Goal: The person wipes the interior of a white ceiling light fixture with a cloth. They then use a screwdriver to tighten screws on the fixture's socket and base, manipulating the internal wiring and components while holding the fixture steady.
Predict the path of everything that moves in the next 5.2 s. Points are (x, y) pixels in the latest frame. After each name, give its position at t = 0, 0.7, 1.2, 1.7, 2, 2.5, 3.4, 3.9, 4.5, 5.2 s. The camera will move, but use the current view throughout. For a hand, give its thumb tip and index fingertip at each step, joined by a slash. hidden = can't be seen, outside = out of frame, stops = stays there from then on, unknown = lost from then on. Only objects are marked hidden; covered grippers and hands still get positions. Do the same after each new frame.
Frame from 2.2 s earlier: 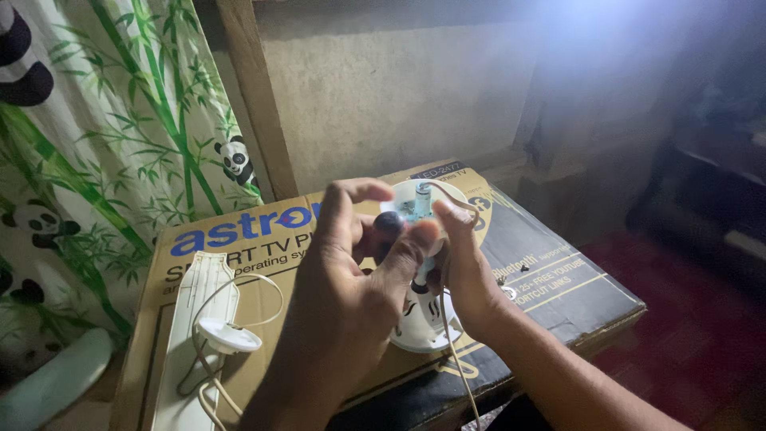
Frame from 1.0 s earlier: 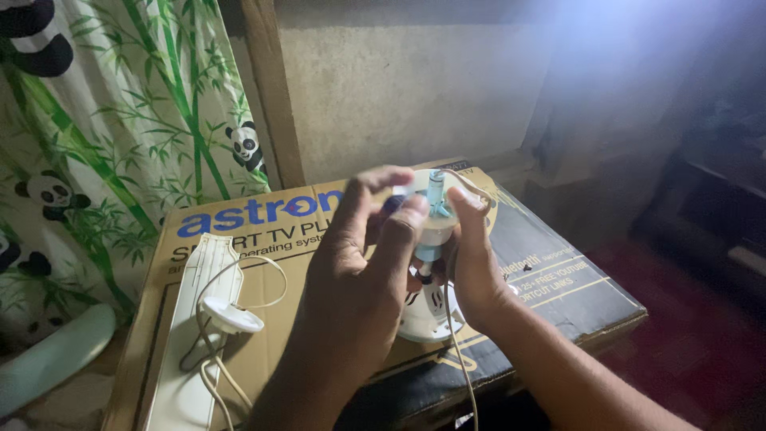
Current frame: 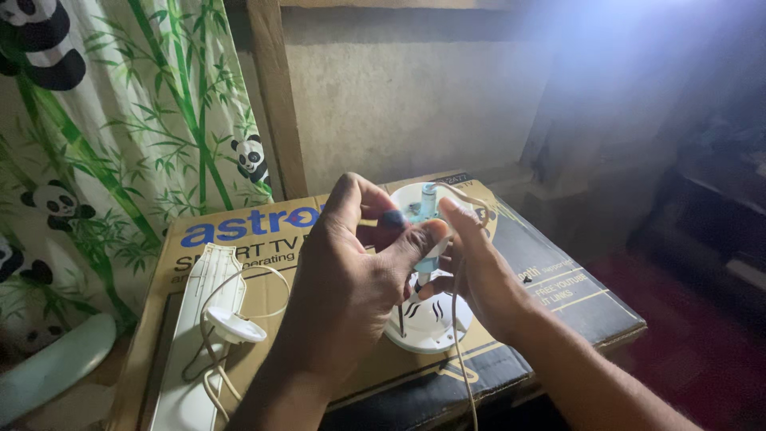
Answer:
red-handled screwdriver: (390, 237) (407, 236) (419, 244) (417, 252) (418, 249) (422, 224) (400, 234) (375, 223) (379, 224) (393, 229)
left hand: (439, 216)/(405, 219) (438, 223)/(417, 216) (426, 204)/(437, 197) (393, 185)/(381, 152) (392, 186)/(385, 144) (452, 229)/(444, 182) (434, 224)/(411, 201) (411, 208)/(391, 195) (424, 200)/(401, 196) (436, 217)/(415, 197)
right hand: (453, 205)/(407, 226) (449, 226)/(409, 228) (450, 196)/(402, 201) (435, 184)/(423, 229) (441, 185)/(424, 231) (460, 168)/(410, 190) (449, 183)/(442, 178) (445, 166)/(419, 167) (454, 172)/(422, 184) (469, 169)/(426, 185)

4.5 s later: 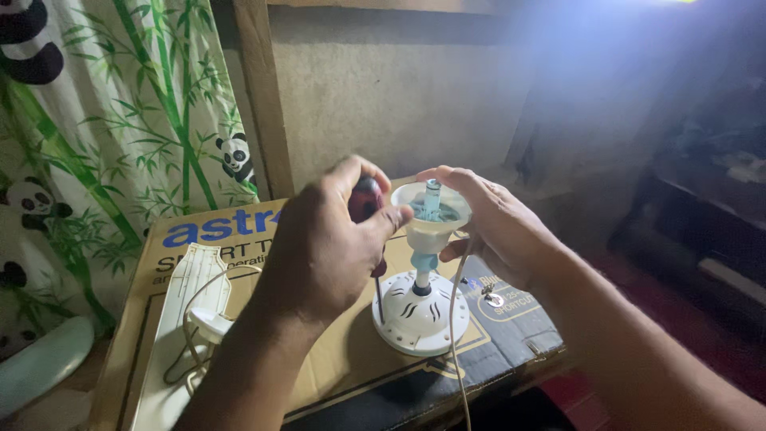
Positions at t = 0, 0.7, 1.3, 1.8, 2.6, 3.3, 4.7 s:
red-handled screwdriver: (370, 221) (384, 226) (398, 234) (374, 229) (388, 244) (386, 222) (388, 224)
left hand: (414, 198)/(391, 194) (426, 215)/(405, 196) (423, 213)/(419, 205) (415, 206)/(373, 193) (403, 208)/(410, 178) (410, 216)/(403, 172) (421, 220)/(419, 174)
right hand: (444, 172)/(412, 184) (457, 168)/(416, 184) (457, 169)/(414, 186) (459, 172)/(424, 186) (462, 172)/(425, 185) (454, 188)/(431, 181) (441, 197)/(430, 184)

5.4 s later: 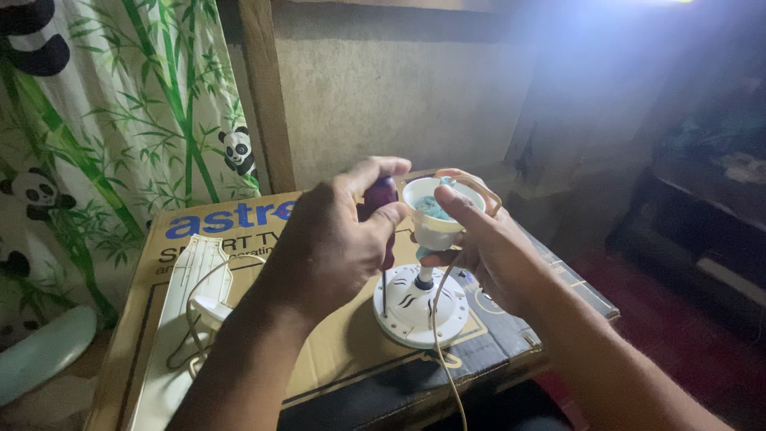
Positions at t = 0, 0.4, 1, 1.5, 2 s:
red-handled screwdriver: (383, 230) (398, 232) (392, 228) (379, 224) (381, 226)
right hand: (444, 191)/(432, 179) (426, 212)/(422, 179) stops

